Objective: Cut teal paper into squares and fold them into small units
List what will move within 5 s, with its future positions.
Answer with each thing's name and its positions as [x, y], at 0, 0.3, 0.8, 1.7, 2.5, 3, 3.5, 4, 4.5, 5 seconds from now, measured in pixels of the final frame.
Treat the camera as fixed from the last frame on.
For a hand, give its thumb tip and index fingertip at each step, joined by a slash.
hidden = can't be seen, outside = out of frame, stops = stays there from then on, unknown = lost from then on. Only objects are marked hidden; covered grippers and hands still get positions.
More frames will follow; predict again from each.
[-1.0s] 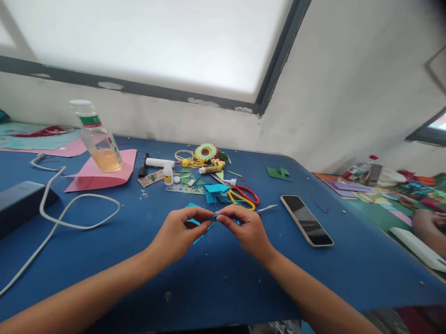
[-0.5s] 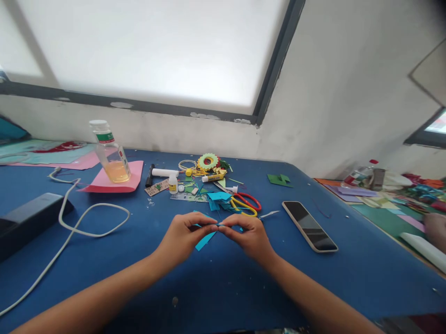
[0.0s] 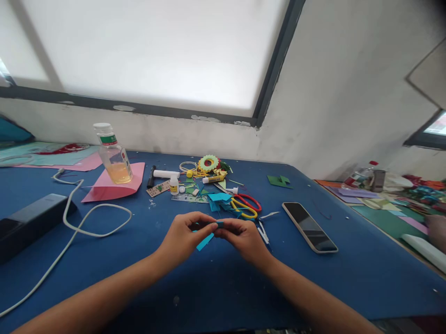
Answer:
small folded teal paper unit: [219, 225] [218, 229] [216, 228] hidden hidden hidden hidden [167, 208] stops
stack of teal paper squares: [203, 237] [203, 237] [203, 237] [203, 237] [203, 237] [203, 237] [203, 237] [198, 231] [200, 230] [204, 227]
left hand: [217, 226]/[218, 226] [218, 233]/[220, 234] [216, 227]/[219, 235] [192, 201]/[190, 199] [178, 201]/[183, 197] [174, 201]/[174, 196] [175, 189]/[176, 186] [202, 244]/[202, 222] [200, 238]/[199, 218] [201, 237]/[198, 219]
right hand: [215, 231]/[213, 229] [213, 235]/[219, 226] [213, 233]/[212, 250] [214, 229]/[212, 222] [235, 228]/[229, 220] [226, 225]/[216, 220] [210, 214]/[204, 211] [205, 223]/[201, 215] [208, 239]/[201, 221] [206, 328]/[194, 278]

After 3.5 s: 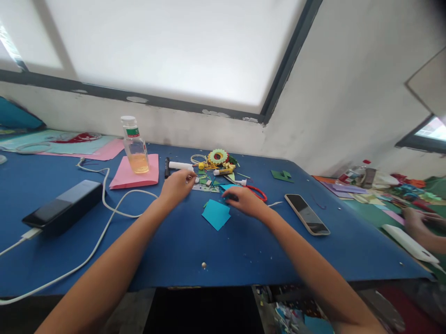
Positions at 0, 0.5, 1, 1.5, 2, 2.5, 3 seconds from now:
left hand: [196, 177]/[195, 175] [220, 224]/[219, 206] [217, 219]/[214, 204] [217, 219]/[213, 205] [216, 218]/[215, 200] [213, 214]/[213, 197] [212, 204]/[214, 192]
right hand: [226, 200]/[220, 198] [222, 207]/[217, 201] [224, 220]/[217, 206] [232, 280]/[217, 249] [299, 299]/[289, 264] [311, 287]/[307, 286] outside

